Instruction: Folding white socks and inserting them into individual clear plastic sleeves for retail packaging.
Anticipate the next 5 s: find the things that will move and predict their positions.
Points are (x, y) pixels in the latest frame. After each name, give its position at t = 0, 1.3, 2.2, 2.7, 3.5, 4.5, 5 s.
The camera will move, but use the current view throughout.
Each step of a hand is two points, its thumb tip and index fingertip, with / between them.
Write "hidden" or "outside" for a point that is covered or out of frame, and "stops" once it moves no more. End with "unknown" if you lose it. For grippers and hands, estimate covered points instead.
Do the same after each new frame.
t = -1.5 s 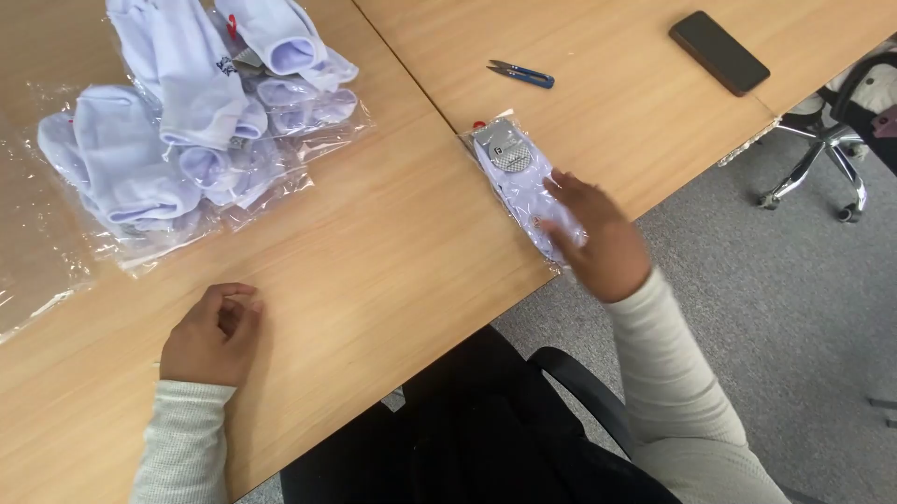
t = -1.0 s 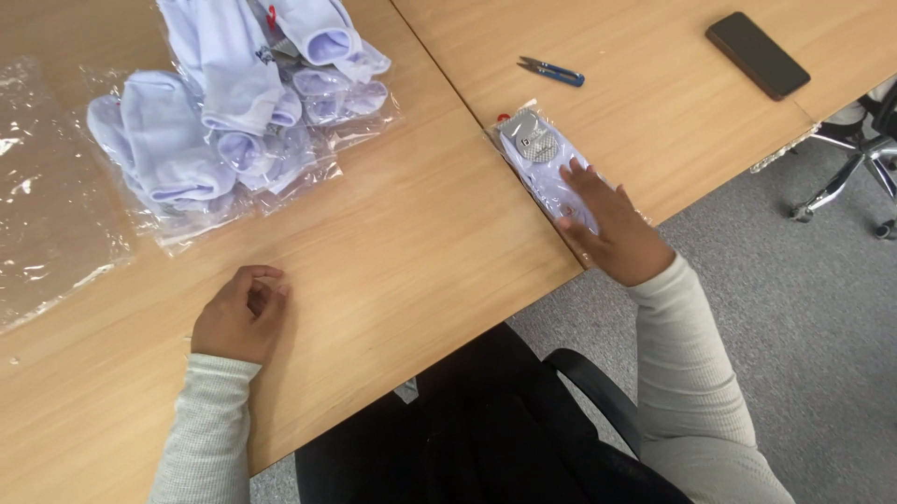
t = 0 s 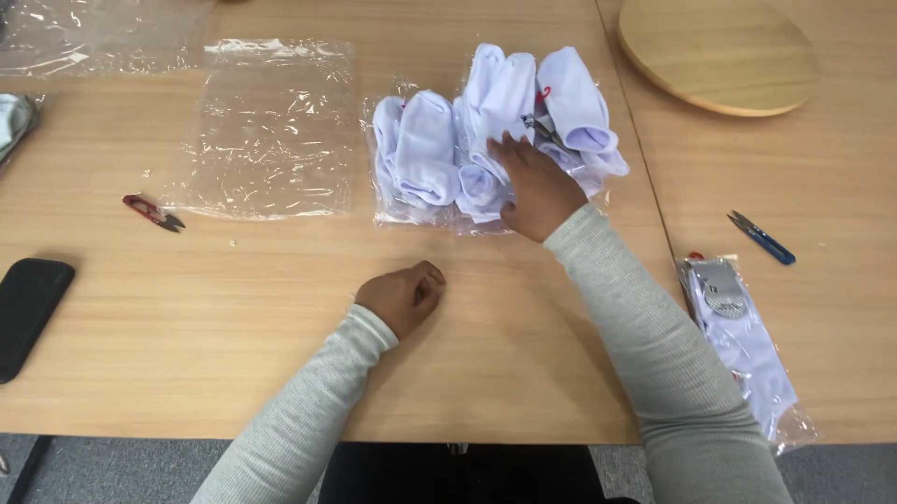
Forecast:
white ankle sock with dark logo: (509, 109) (509, 306) (510, 302) (629, 189) (513, 241) (477, 282) (494, 291)
white ankle sock with dark logo: (479, 92) (465, 295) (518, 325) stops
narrow clear plastic sleeve: hidden (465, 329) (487, 353) stops
left hand: (433, 296)/(439, 283) (438, 291)/(427, 246) (451, 319)/(448, 291) (446, 316)/(441, 284) (498, 244)/(492, 235) (435, 274)/(433, 276) (473, 262)/(465, 257)
right hand: (507, 207)/(491, 142) (528, 373)/(497, 356) (501, 389)/(507, 370) (665, 195)/(661, 182) (534, 255)/(512, 233) (484, 265)/(513, 266) (509, 280)/(507, 262)

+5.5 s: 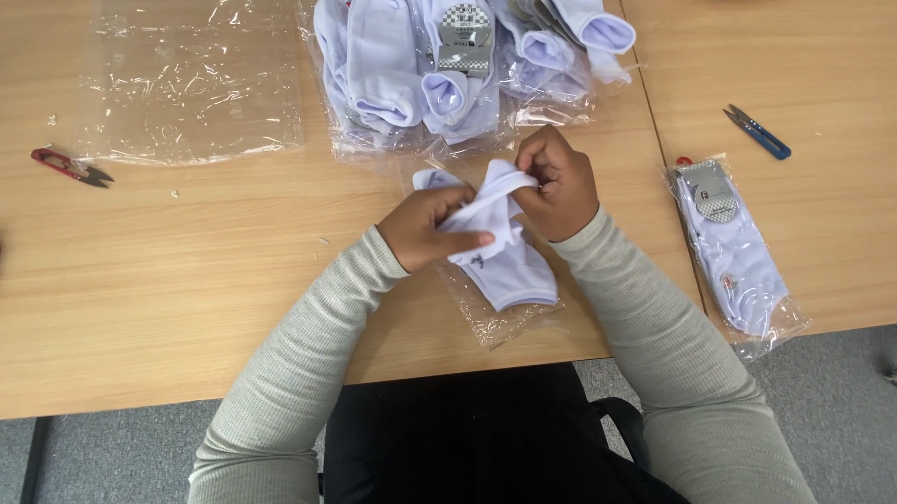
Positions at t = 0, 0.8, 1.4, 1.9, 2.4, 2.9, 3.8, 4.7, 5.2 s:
white ankle sock with dark logo: (485, 213) (476, 246) (487, 215) (459, 204) (474, 205) (464, 203) (479, 193) (493, 164) (493, 137)
left hand: (491, 241)/(480, 227) (456, 233)/(479, 218) (470, 211)/(460, 201) (432, 188)/(436, 184) (463, 232)/(462, 201) (458, 202)/(466, 207) (475, 200)/(455, 208) (389, 131)/(403, 144) (409, 153)/(397, 139)
right hand: (511, 170)/(526, 168) (512, 241)/(479, 218) (504, 176)/(518, 175) (469, 214)/(462, 178) (482, 202)/(480, 200) (477, 217)/(473, 194) (491, 185)/(502, 178) (549, 143)/(539, 123) (573, 123)/(600, 101)

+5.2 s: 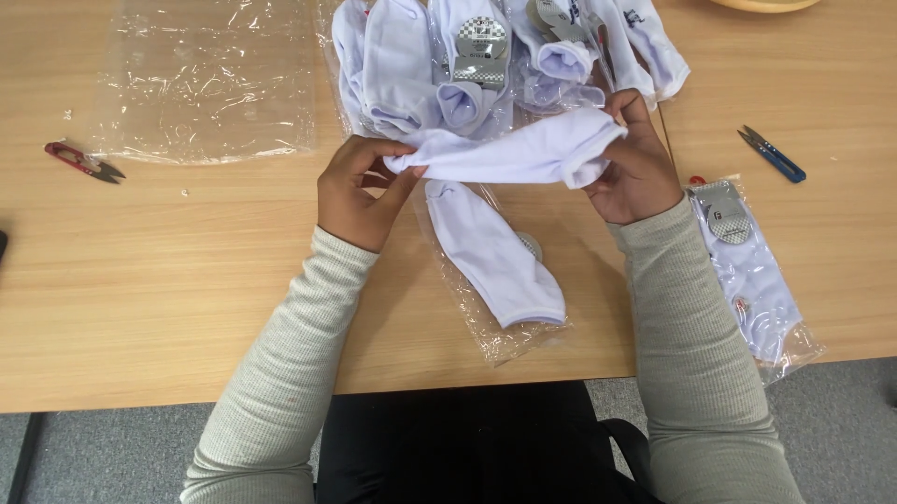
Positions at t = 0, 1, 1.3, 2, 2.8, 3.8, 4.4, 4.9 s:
white ankle sock with dark logo: (507, 153) (491, 184) (498, 172) (512, 164) (530, 162) (500, 167) (502, 141) (508, 159)
left hand: (423, 166)/(411, 151) (415, 165)/(416, 168) (398, 155)/(409, 176) (438, 179)/(419, 170) (415, 173)/(402, 156) (407, 170)/(392, 147) (409, 177)/(408, 146) (390, 158)/(394, 153)
right hand: (588, 142)/(617, 122) (553, 161)/(563, 148) (602, 110)/(586, 139) (607, 129)/(648, 52) (641, 114)/(705, 40) (606, 137)/(637, 69) (614, 122)/(666, 80) (627, 142)/(689, 90)

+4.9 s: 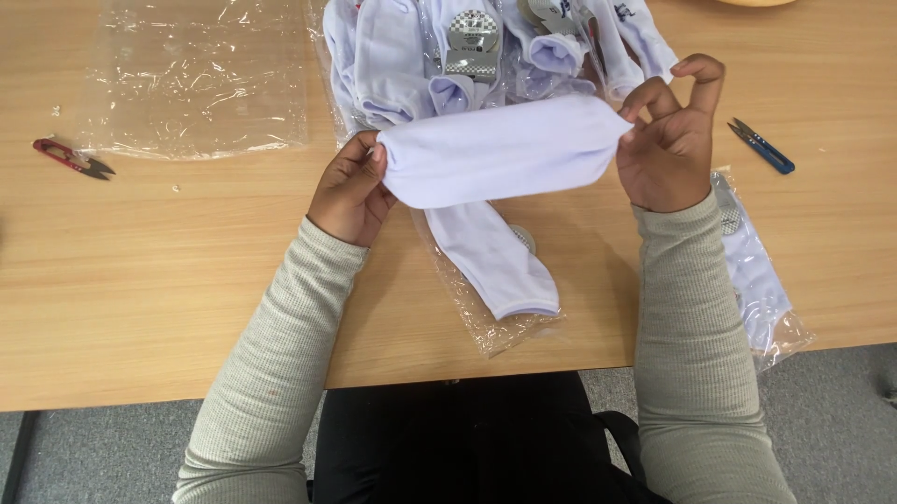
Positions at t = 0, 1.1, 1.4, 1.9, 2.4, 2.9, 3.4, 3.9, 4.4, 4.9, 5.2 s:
white ankle sock with dark logo: (502, 151) (495, 239) (504, 236) (527, 282) (564, 256) (582, 257) (571, 257) (548, 245) stops
white ankle sock with dark logo: (488, 252) (488, 252) (488, 252) (488, 252) (488, 252) (449, 274) (450, 286) (434, 290) (430, 297) (428, 298) (450, 302)
left hand: (384, 152)/(388, 147) (436, 256)/(424, 251) (432, 222)/(431, 214) (461, 215)/(460, 204) (474, 295)/(469, 213) (472, 270)/(466, 239) (481, 295)/(491, 242) (475, 295)/(484, 250) (479, 341)/(493, 251) (466, 345)/(466, 305) (455, 312)/(461, 304)
right hand: (619, 134)/(680, 81) (558, 225)/(560, 198) (593, 248)/(593, 237) (607, 307)/(595, 281) (600, 253)/(584, 225) (609, 289)/(608, 261) (533, 259)/(539, 205) (540, 221)/(526, 186) (511, 219)/(521, 177) (512, 220)/(526, 175) (562, 195)/(545, 170)

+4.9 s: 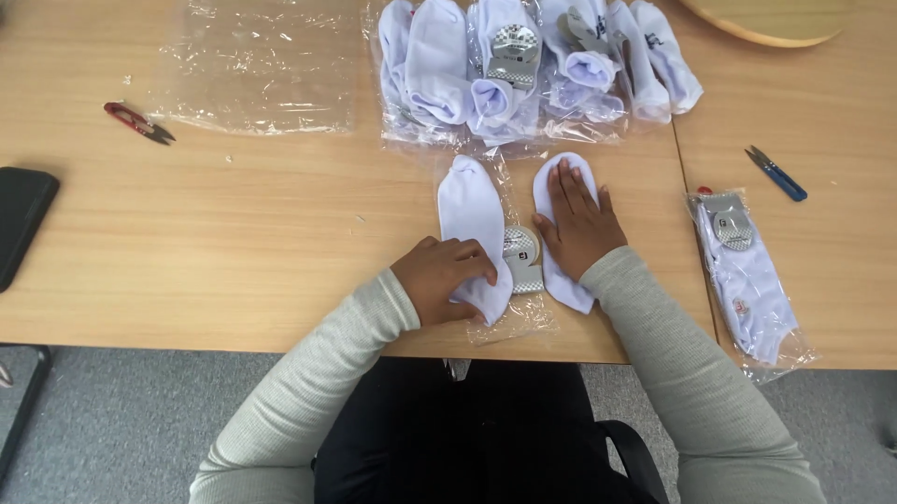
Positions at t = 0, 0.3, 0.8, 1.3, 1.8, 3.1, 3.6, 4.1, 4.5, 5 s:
white ankle sock with dark logo: (568, 232) (573, 233) (609, 235) stops
white ankle sock with dark logo: (474, 235) (487, 238) (547, 232) (572, 275) (563, 300) (573, 357) (594, 339) (593, 342) (577, 357) (573, 348)
left hand: (483, 321)/(487, 284) (476, 289)/(481, 283) (482, 213)/(469, 202) (510, 257)/(511, 247) (468, 238)/(485, 231) (480, 294)/(463, 289) (519, 310)/(498, 311) (530, 334)/(509, 318) (518, 297)/(512, 269) (506, 341)/(525, 326)
right hand: (534, 214)/(550, 174) (585, 190)/(571, 166) (525, 314)/(550, 256) (578, 251)/(571, 244) (565, 283)/(559, 257) (555, 337)/(590, 302) (538, 314)/(591, 302) (542, 294)/(570, 273) (550, 354)/(555, 313) (544, 294)/(550, 278)

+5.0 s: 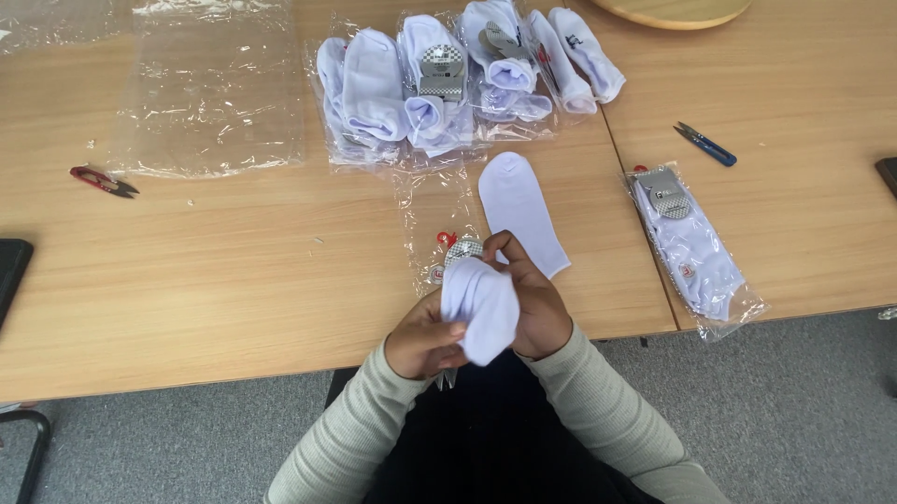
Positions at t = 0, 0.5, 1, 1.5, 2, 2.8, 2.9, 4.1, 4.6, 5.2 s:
white ankle sock with dark logo: (479, 308) (473, 271) (494, 254) (485, 267) (498, 275) (520, 267) (522, 263) (617, 278) (532, 226) (517, 224)
left hand: (462, 329)/(480, 314) (484, 301)/(491, 275) (401, 272)/(357, 240) (410, 269)/(389, 251) (411, 281)/(416, 279) (460, 322)/(459, 290) (469, 324)/(464, 287) (555, 332)/(545, 327) (530, 280)/(535, 263) (519, 279)/(506, 250)
right hand: (489, 280)/(494, 265) (506, 267)/(506, 265) (619, 223)/(617, 226) (576, 250)/(592, 231) (602, 219)/(600, 219) (620, 202)/(601, 202) (610, 204)/(598, 194) (667, 216)/(664, 219) (505, 146)/(514, 145) (487, 146)/(498, 145)

